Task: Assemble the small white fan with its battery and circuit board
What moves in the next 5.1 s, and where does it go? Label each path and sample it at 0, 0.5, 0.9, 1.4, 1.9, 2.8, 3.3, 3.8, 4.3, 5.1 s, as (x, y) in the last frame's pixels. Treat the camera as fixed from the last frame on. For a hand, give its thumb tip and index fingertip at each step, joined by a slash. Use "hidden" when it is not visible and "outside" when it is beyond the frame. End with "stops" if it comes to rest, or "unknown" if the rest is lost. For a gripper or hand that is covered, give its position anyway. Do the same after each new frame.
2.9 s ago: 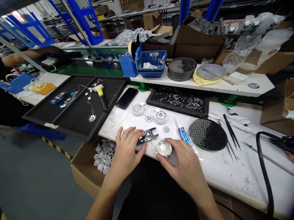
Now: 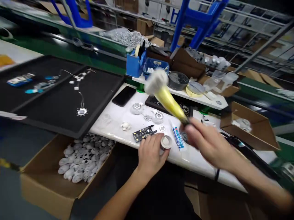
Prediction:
white round fan housing with wire: (165, 144) (167, 143) (166, 145) (168, 145) (168, 144) (167, 144) (170, 144) (172, 141) (169, 137) hidden
circuit board with blue battery: (144, 133) (144, 133) (144, 133) (144, 133) (144, 133) (144, 133) (148, 134) (149, 142) (142, 146) (142, 144)
hammer with yellow and black handle: (171, 103) (180, 136) (186, 161) (192, 137) (115, 79) (102, 82) stops
left hand: (168, 146)/(164, 134) (169, 147)/(164, 137) (169, 147)/(164, 137) (169, 147)/(164, 137) (171, 149)/(164, 137) (150, 150)/(154, 138) (152, 138)/(151, 126) (152, 148)/(150, 135) (142, 153)/(143, 140) (145, 150)/(143, 138)

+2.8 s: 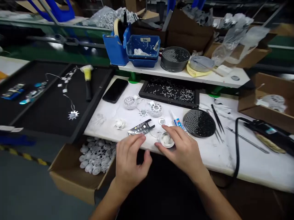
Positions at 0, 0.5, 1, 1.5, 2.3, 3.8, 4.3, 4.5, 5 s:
white round fan housing with wire: (167, 141) (170, 141) (170, 137) (166, 134) hidden hidden (182, 134) (182, 138) (180, 140)
white fan impeller: (167, 139) hidden hidden hidden hidden hidden (153, 141) (151, 142) (154, 141)
circuit board with blue battery: (142, 128) (142, 132) (145, 141) (138, 146) (138, 143) (103, 118) stops
left hand: (146, 150)/(146, 137) (147, 137)/(144, 122) (148, 148)/(143, 134) (137, 154)/(136, 140) (140, 150)/(136, 138) (164, 124)/(175, 116) (147, 138)/(155, 128) (146, 142)/(153, 131) (148, 145)/(155, 130)
right hand: (158, 144)/(164, 127) (166, 145)/(169, 130) (167, 144)/(169, 130) (147, 144)/(144, 145) (146, 141)/(143, 142) unknown

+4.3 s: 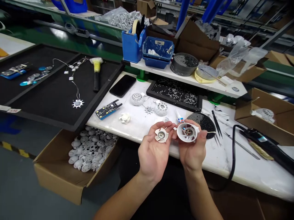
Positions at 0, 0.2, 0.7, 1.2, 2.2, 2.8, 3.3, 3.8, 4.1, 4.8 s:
white round fan housing with wire: (187, 132) (188, 135) (185, 137) (188, 139) (191, 139) (193, 139) (189, 138) (183, 137) (182, 137) (176, 133)
white fan impeller: (161, 135) (159, 135) (163, 134) (168, 134) (172, 132) (178, 136) (176, 134) (165, 135) (166, 134) (163, 136)
left hand: (156, 131)/(164, 123) (154, 135)/(162, 125) (158, 138)/(165, 124) (162, 140)/(169, 124) (170, 137)/(173, 122) (181, 144)/(179, 126) (179, 141)/(177, 125) (172, 143)/(178, 131) (182, 149)/(186, 134) (177, 140)/(174, 135)
right hand: (203, 130)/(186, 123) (205, 132)/(184, 126) (201, 136)/(184, 130) (203, 140)/(191, 134) (207, 142)/(194, 134) (210, 135)/(191, 131) (207, 136)/(189, 132) (201, 136)/(188, 133) (198, 136)/(187, 133) (192, 136)/(177, 128)

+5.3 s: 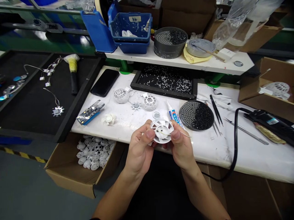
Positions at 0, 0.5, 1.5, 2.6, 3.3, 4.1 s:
left hand: (152, 127)/(157, 138) (153, 127)/(162, 131) (158, 129)/(164, 135) (160, 131)/(164, 135) (154, 125)/(158, 134) (158, 127)/(160, 136)
right hand: (172, 131)/(163, 135) (174, 130)/(165, 136) (177, 130)/(167, 135) (179, 128)/(166, 134) (181, 129)/(176, 142) (190, 132)/(178, 148)

